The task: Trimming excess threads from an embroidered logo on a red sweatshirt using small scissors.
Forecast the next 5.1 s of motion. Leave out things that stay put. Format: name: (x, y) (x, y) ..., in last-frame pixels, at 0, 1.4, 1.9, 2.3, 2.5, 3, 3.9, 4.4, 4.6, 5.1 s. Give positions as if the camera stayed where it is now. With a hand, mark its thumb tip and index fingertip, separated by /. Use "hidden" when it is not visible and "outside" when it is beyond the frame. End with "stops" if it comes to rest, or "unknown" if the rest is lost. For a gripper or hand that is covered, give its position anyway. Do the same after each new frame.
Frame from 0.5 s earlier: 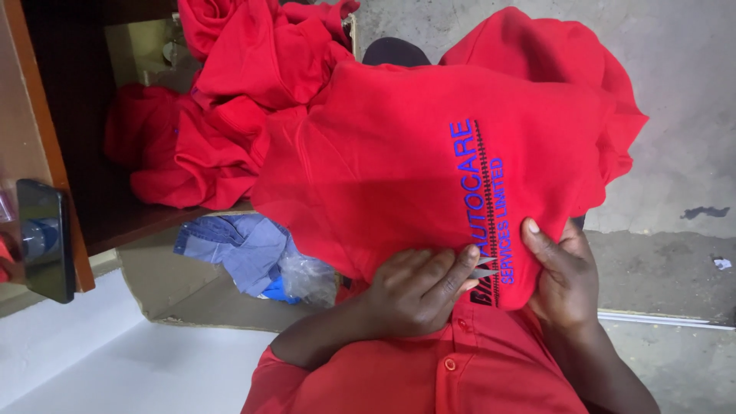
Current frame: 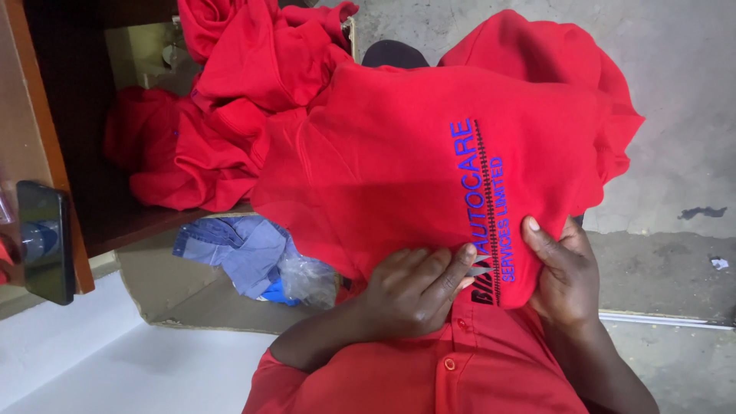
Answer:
left hand: (472, 279)/(470, 249) (457, 277)/(473, 252) (470, 283)/(476, 252) (471, 284)/(478, 253) (473, 285)/(478, 250) (457, 278)/(478, 255) (455, 280)/(475, 255) (467, 281)/(470, 253) stops
right hand: (528, 221)/(530, 183) (527, 219)/(522, 204) stops

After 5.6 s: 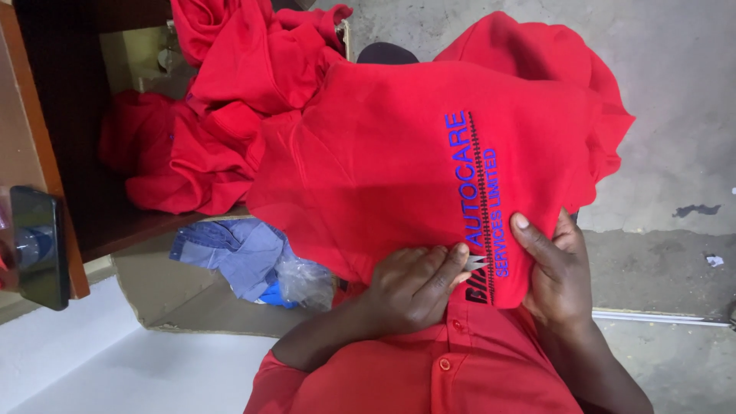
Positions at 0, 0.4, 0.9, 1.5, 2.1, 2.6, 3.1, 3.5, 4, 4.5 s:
small metal thread scissors: (473, 262) (476, 260) (478, 262) (475, 269) (480, 271) (478, 271) (479, 264) (479, 264) (487, 180) (343, 115)
left hand: (460, 274)/(468, 250) (469, 266)/(463, 248) (469, 269)/(466, 249) (475, 280)/(466, 252) (475, 280)/(473, 253) (464, 279)/(472, 257) (460, 273)/(471, 252) (460, 271)/(469, 253) (456, 224)/(472, 198) (346, 101)/(347, 73)
right hand: (515, 213)/(517, 195) (515, 219)/(519, 185) (519, 220)/(521, 184) (518, 216)/(523, 178) (512, 216)/(513, 192) (512, 214)/(514, 197) (513, 215)/(518, 196) (515, 214)/(519, 197) (540, 202)/(538, 205) (532, 203)/(518, 203)

